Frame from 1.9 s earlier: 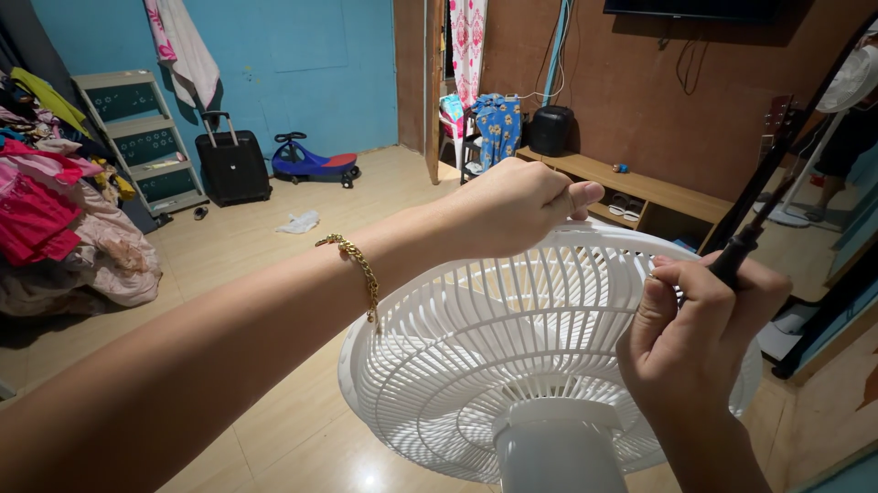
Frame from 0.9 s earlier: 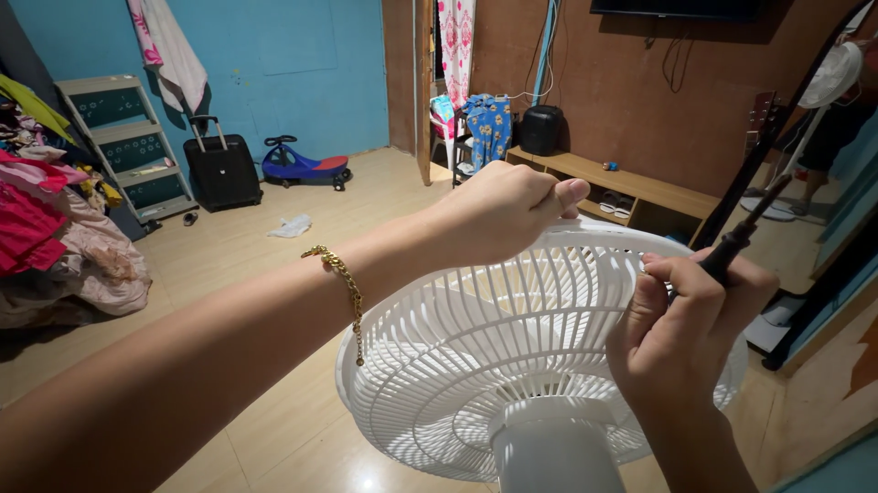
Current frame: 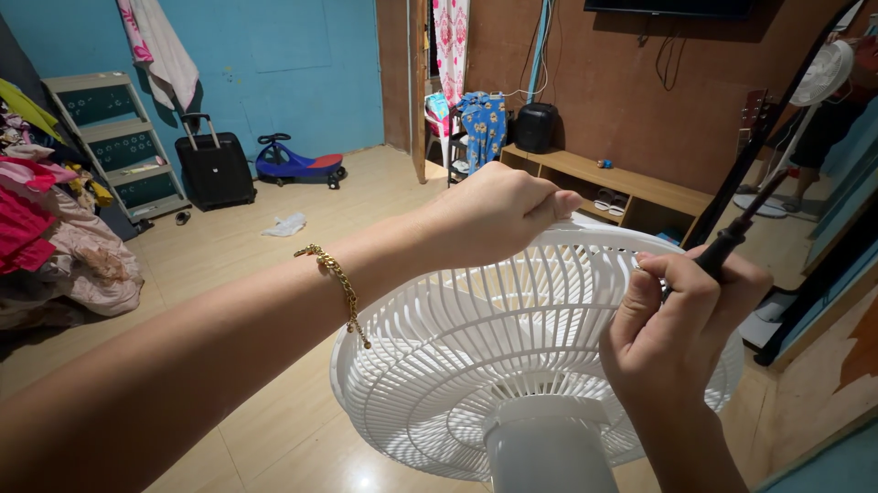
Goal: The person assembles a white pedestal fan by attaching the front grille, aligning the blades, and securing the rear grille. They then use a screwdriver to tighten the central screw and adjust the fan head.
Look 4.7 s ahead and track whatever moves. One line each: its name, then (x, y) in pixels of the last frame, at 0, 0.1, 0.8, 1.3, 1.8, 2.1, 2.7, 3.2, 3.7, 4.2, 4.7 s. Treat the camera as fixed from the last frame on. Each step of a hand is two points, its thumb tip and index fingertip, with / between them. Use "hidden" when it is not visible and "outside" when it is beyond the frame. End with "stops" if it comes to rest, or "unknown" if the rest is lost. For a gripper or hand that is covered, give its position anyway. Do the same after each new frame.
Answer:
black screwdriver: (733, 234) (729, 231) (735, 239) (707, 219) (709, 227) (717, 225) (723, 214) (705, 219) (608, 200) (441, 202) (478, 200)
left hand: (576, 200)/(549, 221) (575, 202)/(551, 220) (555, 242)/(575, 221) (548, 250)/(568, 230) (548, 251)/(568, 236) (504, 242)/(525, 230) (506, 245)/(524, 227) (451, 258)/(467, 227) (383, 315)/(398, 289) (357, 338)/(375, 308) (346, 390)/(368, 356)
right hand: (644, 263)/(653, 267) (642, 263)/(653, 266) (650, 270)/(656, 265) (631, 266)/(637, 251) (637, 272)/(643, 259) (641, 268)/(648, 253) (643, 261)/(651, 253) (637, 267)/(638, 258) (568, 258)/(561, 245) (439, 262)/(443, 255) (478, 263)/(476, 253)

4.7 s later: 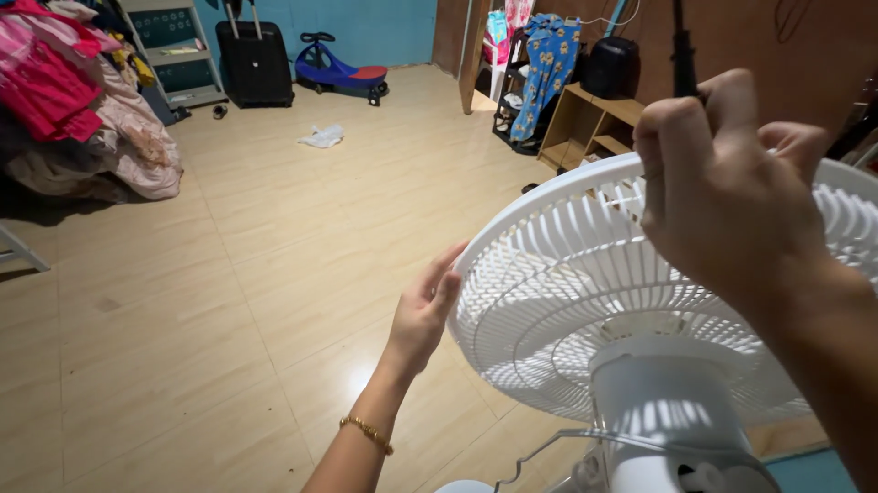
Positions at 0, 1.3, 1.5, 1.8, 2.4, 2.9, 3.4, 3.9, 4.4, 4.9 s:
black screwdriver: (683, 62) (803, 35) (818, 68) (803, 113) outside outside outside outside outside (793, 358)
left hand: (456, 271)/(468, 243) (464, 129)/(496, 137) (463, 119)/(491, 145) (521, 133)/(534, 164) (728, 155)/(750, 188) (765, 257)/(832, 299) (788, 318)/(860, 382) (749, 352)/(787, 397) (746, 381)/(779, 416) (744, 385)/(792, 427)
right hand: (652, 147)/(657, 133) (743, 117)/(749, 112) (779, 141)/(778, 146) (761, 157)/(778, 176) (869, 187)/outside (792, 205)/(815, 222) (832, 218)/(845, 229) outside outside outside

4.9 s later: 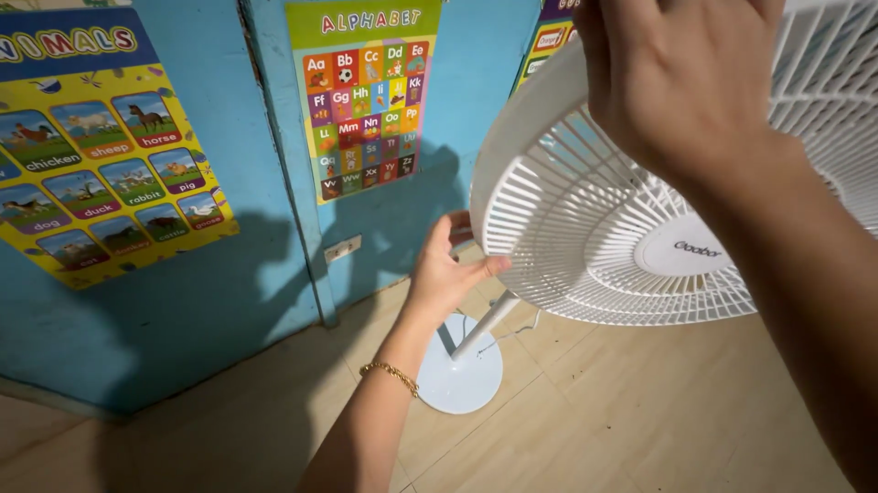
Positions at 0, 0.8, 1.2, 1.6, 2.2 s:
black screwdriver: (575, 200) (524, 357) (500, 350) (490, 311) (507, 309)
left hand: (510, 261)/(481, 216) (497, 263)/(478, 231) (497, 262)/(479, 228) (497, 266)/(479, 235) (508, 283)/(489, 248)
right hand: (616, 31)/(607, 12) (544, 382)/(542, 395) (515, 361)/(519, 372) (506, 308)/(494, 299) (541, 296)/(504, 294)

